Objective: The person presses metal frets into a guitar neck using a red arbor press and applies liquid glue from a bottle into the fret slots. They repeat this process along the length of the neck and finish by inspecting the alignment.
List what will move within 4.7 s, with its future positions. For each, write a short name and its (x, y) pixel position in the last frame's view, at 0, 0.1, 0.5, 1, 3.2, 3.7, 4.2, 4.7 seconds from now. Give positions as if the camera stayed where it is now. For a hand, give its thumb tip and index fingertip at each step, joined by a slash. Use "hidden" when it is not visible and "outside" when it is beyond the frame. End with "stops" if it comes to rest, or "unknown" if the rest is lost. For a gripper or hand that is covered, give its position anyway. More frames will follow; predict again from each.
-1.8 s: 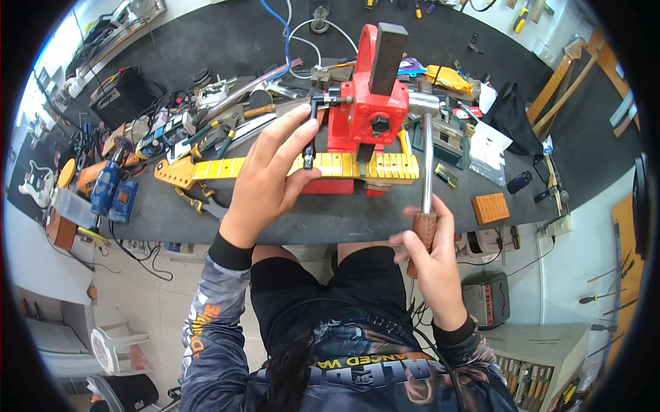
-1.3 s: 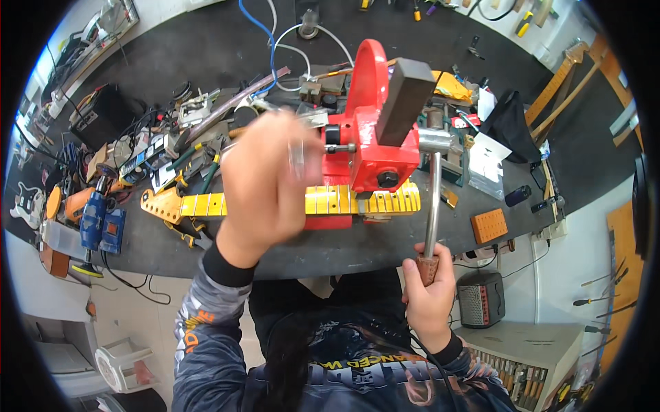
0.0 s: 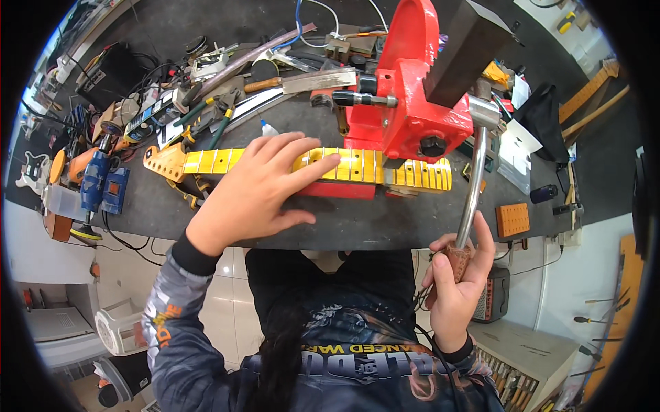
yellow maple guitar neck: (309, 162) (320, 161) (337, 160) (326, 168) (265, 266) (264, 264) (268, 261) (269, 259)
red padded neck support: (330, 191) (330, 191) (338, 189) (336, 191) (283, 282) (282, 283) (286, 279) (285, 277)
steel press lever with brown grip: (465, 227) (462, 229) (451, 233) (570, 114) hidden hidden hidden hidden
small grey-topped wooden block: (403, 192) (403, 192) (403, 192) (403, 192) (380, 174) (396, 164) (383, 173) (382, 171)
left hand: (303, 211)/(333, 159) (312, 212)/(355, 162) (314, 203)/(368, 160) (316, 193)/(372, 160) (256, 279)/(302, 257) (255, 279)/(303, 258) (260, 277)/(311, 256) (261, 275)/(312, 253)
right hand: (436, 257)/(475, 213) (436, 258)/(474, 213) (432, 260)/(469, 214) (607, 204)/(583, 104) (391, 194)/(387, 170) (410, 166)/(409, 168) (376, 195)/(396, 168) (372, 190)/(380, 153)

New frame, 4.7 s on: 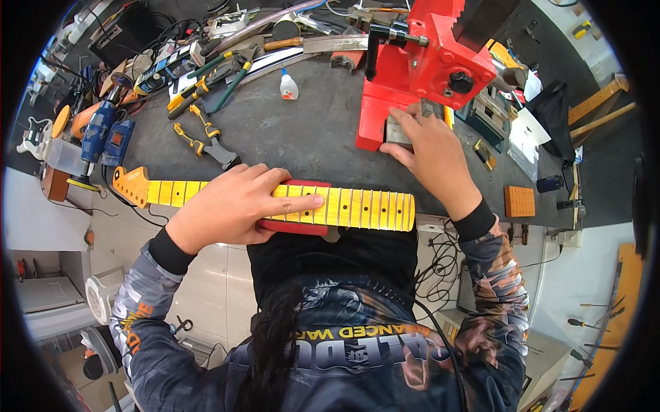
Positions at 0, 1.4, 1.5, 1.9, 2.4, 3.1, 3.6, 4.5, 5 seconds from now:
yellow maple guitar neck: (278, 200) (219, 206) (213, 202) (223, 179) (310, 185) (306, 178) (306, 174) (311, 165) (312, 176)
red padded neck support: (292, 227) (287, 244) (288, 241) (296, 221) (321, 211) (321, 204) (311, 199) (377, 223) (520, 185)
yellow and black end nippers: (208, 143) (203, 140) (202, 140) (210, 134) (217, 132) stops
left hand: (263, 228)/(322, 203) (272, 240)/(327, 222) (274, 236)/(328, 217) (281, 218)/(334, 200) (294, 208)/(353, 191) (287, 201)/(330, 170) (280, 183)/(320, 164) (284, 173)/(308, 149) (275, 191)/(297, 159)
right hand: (387, 150)/(398, 114) (224, 160)/(225, 135) (223, 155)/(219, 135) (233, 145)/(229, 123) (348, 271)/(346, 259) (332, 220)/(345, 196) (332, 205)/(337, 184) (428, 237)/(429, 212) (549, 219)/(541, 201)

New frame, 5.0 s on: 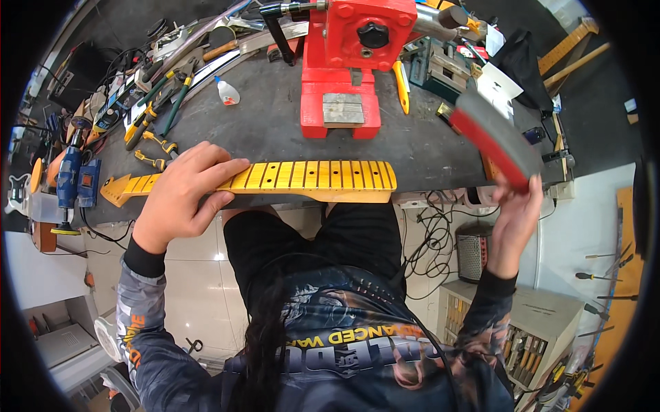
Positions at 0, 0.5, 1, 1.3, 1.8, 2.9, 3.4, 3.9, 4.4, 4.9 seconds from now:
yellow maple guitar neck: (260, 177) (253, 180) (256, 191) (266, 195) (260, 197) (257, 192) (257, 194) (252, 201) (252, 209) (250, 208)
red padded neck support: (495, 142) (447, 56) (440, 52) stops
left hand: (226, 200)/(241, 163) (234, 200)/(244, 165) (224, 211)/(231, 175) (220, 212)/(223, 177) (213, 211)/(213, 177) (218, 201)/(207, 175) (228, 203)/(221, 175) (220, 199)/(229, 187) (235, 215)/(228, 191) (239, 220)/(226, 193)
right hand: (536, 174)/(523, 156) (481, 62)/(468, 66) (445, 167)/(441, 145) (379, 212)/(376, 203) (378, 219)/(376, 210) (374, 226)/(377, 202) (366, 230)/(346, 193) (380, 226)/(350, 192) (383, 229)/(349, 195) (379, 230)/(343, 198)

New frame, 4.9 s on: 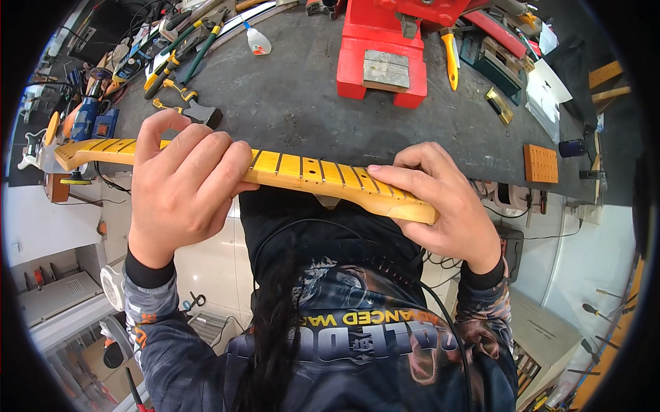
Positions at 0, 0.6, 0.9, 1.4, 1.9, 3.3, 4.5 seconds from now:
yellow maple guitar neck: (266, 168) (271, 171) (275, 171) (277, 150) (267, 136) (275, 140) (292, 142)
white glue bottle with blue tip: (258, 42) (258, 42) (258, 42) (258, 42) (258, 42) (236, 112) (260, 124)
left hand: (252, 180)/(239, 147) (254, 182)/(243, 150) (258, 182)/(248, 148) (262, 162)/(252, 136) (261, 151)/(249, 114) (235, 120)/(237, 103) (267, 118)/(245, 125)
right hand: (407, 213)/(375, 169) (406, 217)/(375, 175) (409, 219)/(380, 177) (388, 186)/(391, 157) (375, 169)/(385, 142) stops

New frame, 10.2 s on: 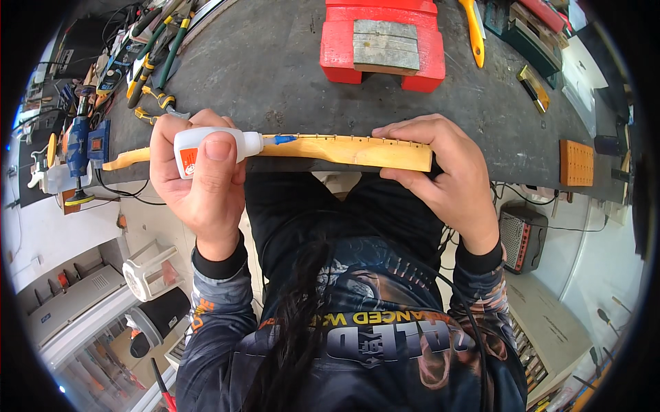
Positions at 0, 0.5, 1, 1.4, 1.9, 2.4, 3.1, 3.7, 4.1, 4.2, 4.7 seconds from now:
yellow maple guitar neck: (280, 147) (280, 148) (280, 148) (269, 144) (255, 174) (252, 175) (251, 145) (270, 148) (278, 148) stops
white glue bottle with blue tip: (214, 148) (215, 149) (216, 150) (146, 150) (149, 204) (178, 211) (164, 177) (185, 179) (217, 166) (221, 168) (227, 166)
left hand: (215, 137)/(201, 150) (218, 138)/(200, 148) (215, 139)/(202, 147) (124, 175)/(146, 140) (139, 222)/(148, 188) (167, 226)/(170, 195) (153, 195)/(165, 157) (171, 214)/(184, 155) (211, 189)/(216, 141) (219, 186)/(218, 143) (234, 180)/(223, 148)

